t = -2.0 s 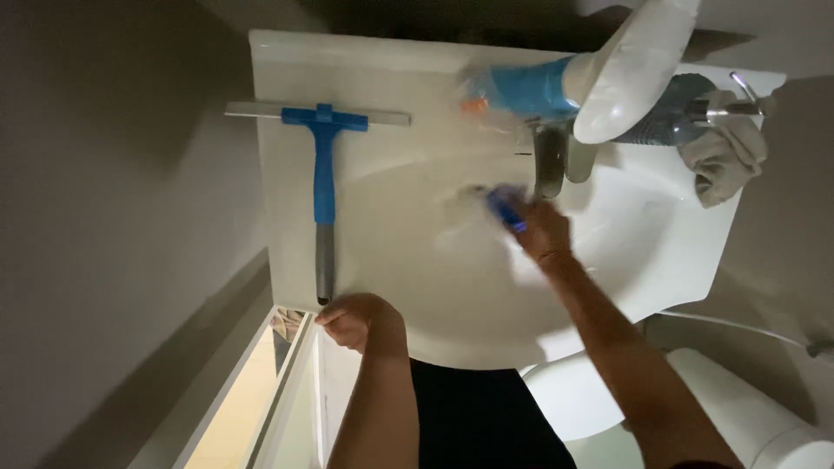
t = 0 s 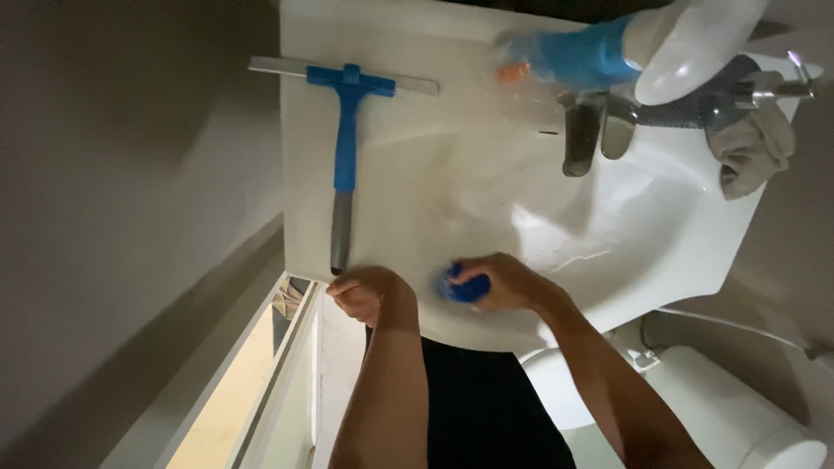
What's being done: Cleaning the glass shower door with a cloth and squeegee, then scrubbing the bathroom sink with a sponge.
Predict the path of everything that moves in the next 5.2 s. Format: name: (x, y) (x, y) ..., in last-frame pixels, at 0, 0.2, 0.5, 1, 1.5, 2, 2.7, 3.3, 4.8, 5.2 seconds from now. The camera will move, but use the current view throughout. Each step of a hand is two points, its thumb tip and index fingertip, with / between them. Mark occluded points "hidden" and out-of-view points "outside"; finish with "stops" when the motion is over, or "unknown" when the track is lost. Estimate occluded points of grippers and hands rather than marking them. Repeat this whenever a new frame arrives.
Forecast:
blue scrub brush: hidden (441, 209) (527, 176) (524, 288) (522, 291) (512, 276) (472, 191) (460, 247) (596, 195) (486, 285)

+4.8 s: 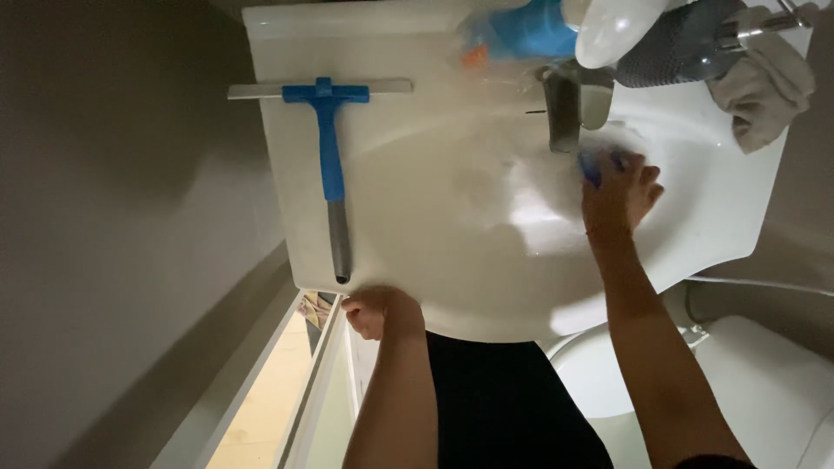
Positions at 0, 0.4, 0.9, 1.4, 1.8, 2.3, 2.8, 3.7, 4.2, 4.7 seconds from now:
blue scrub brush: (599, 168) (491, 275) (439, 195) (458, 224) (501, 164) (603, 162) (482, 175) (435, 190) (434, 178) (522, 195)
right hand: (542, 226)/(534, 202) (490, 273)/(476, 244) (440, 255)/(425, 229) (458, 229)/(447, 197) (470, 208)/(467, 178) (550, 197)/(557, 163) (459, 192)/(470, 160) (435, 218)/(425, 188) (417, 209)/(415, 178) (492, 215)/(494, 180)

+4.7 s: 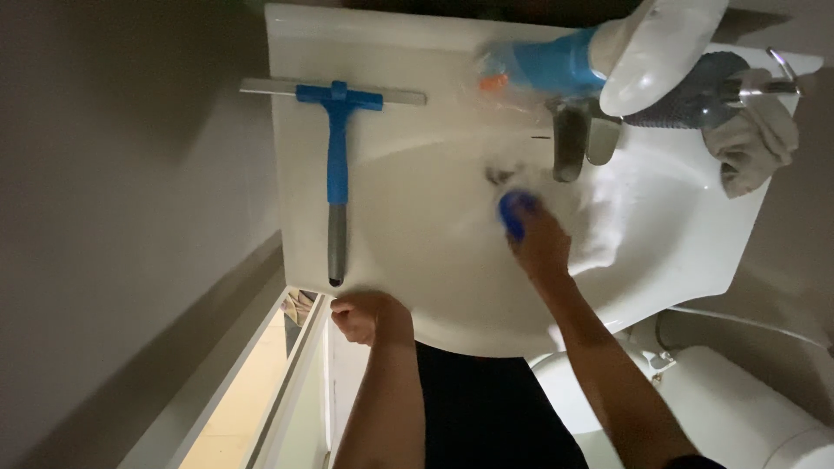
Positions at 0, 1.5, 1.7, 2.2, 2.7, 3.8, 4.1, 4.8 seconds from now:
blue scrub brush: (520, 215) (563, 249) (593, 225) (601, 246) (468, 255) (437, 187) (434, 191) (498, 186)
right hand: (489, 231)/(495, 198) (562, 222)/(578, 191) (571, 234)/(585, 209) (600, 221)/(619, 193) (484, 247)/(501, 224) (420, 209)/(430, 177) (417, 207)/(425, 173) (465, 216)/(466, 183)

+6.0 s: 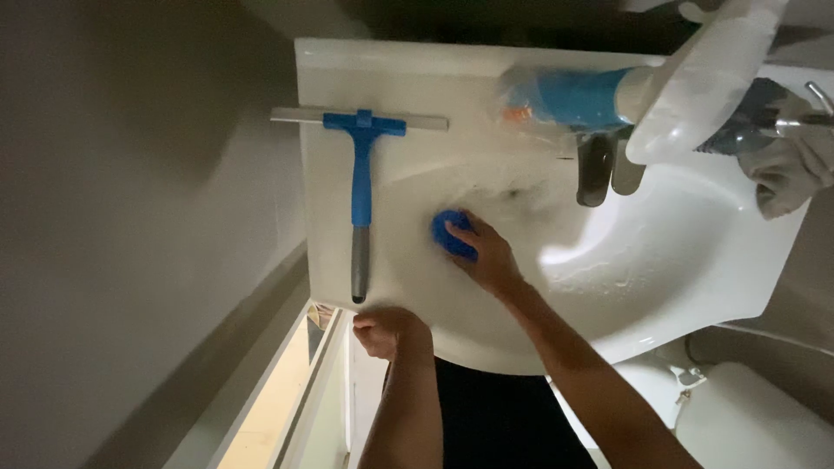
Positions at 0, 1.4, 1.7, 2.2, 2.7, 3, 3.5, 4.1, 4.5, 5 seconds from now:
blue scrub brush: (456, 234) (524, 212) (539, 195) (494, 221) (486, 218) (479, 226) (566, 198) (509, 320) (520, 306) (459, 260)
right hand: (450, 270)/(449, 246) (523, 224)/(533, 206) (533, 199)/(544, 191) (494, 230)/(494, 212) (479, 244)/(471, 222) (479, 241)/(475, 219) (565, 204)/(574, 199) (539, 267)/(541, 246) (523, 280)/(518, 253) (467, 282)/(454, 254)

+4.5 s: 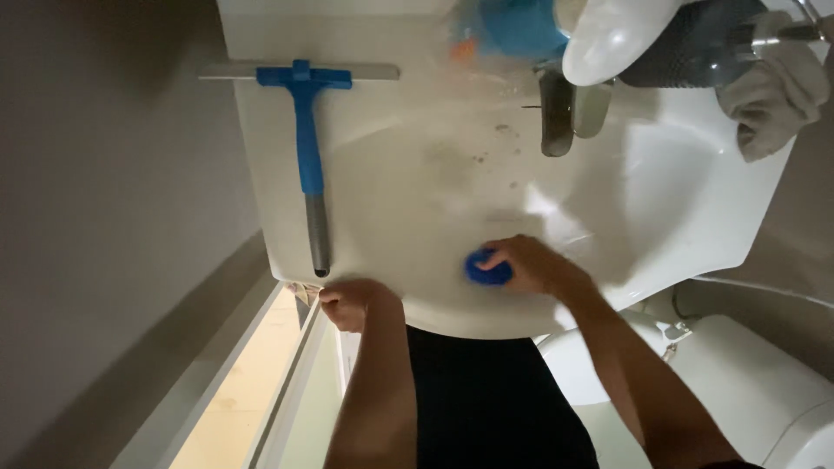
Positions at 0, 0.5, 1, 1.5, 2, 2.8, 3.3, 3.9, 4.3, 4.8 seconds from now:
blue scrub brush: (490, 267) (427, 224) (492, 148) (398, 188) (455, 161) (509, 229) (536, 187) (419, 207) (473, 222) (569, 260)
left hand: (321, 296)/(344, 288) (322, 299)/(344, 291) (320, 302)/(343, 295) (319, 303)/(341, 294) (321, 302)/(342, 293) (324, 298)/(343, 290) (321, 299)/(341, 291) (326, 291)/(346, 286) (337, 283)/(349, 284) (342, 274)/(335, 295)
right hand: (492, 240)/(486, 211) (436, 247)/(421, 218) (457, 203)/(451, 180) (412, 226)/(404, 199) (464, 202)/(457, 173) (525, 238)/(515, 205) (525, 213)/(515, 184) (442, 221)/(434, 187) (489, 241)/(474, 213) (568, 271)/(563, 253)

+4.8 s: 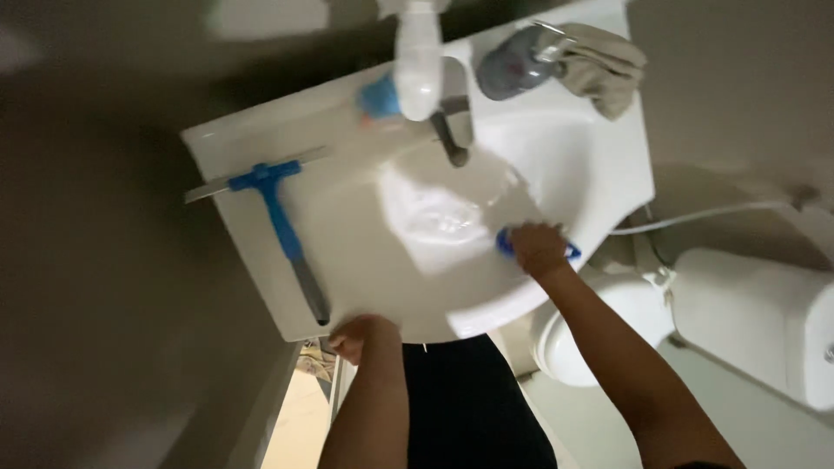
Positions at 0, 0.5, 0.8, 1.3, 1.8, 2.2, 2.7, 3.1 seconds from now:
blue scrub brush: (524, 242) (567, 214) (578, 223) (565, 206) (475, 257) (454, 225) (423, 195) (407, 180)
left hand: (344, 323)/(344, 344) (338, 318)/(340, 341) (354, 326)/(346, 341) (360, 331)/(355, 341) (364, 353)/(370, 346) (254, 328)/(248, 321) (230, 275)/(260, 285) (228, 273)/(259, 284)
right hand: (526, 251)/(517, 239) (562, 245)/(559, 215) (587, 231)/(578, 214) (584, 209)/(565, 204) (497, 260)/(476, 249) (459, 241)/(451, 225) (419, 219)/(419, 204) (395, 201)/(402, 182)

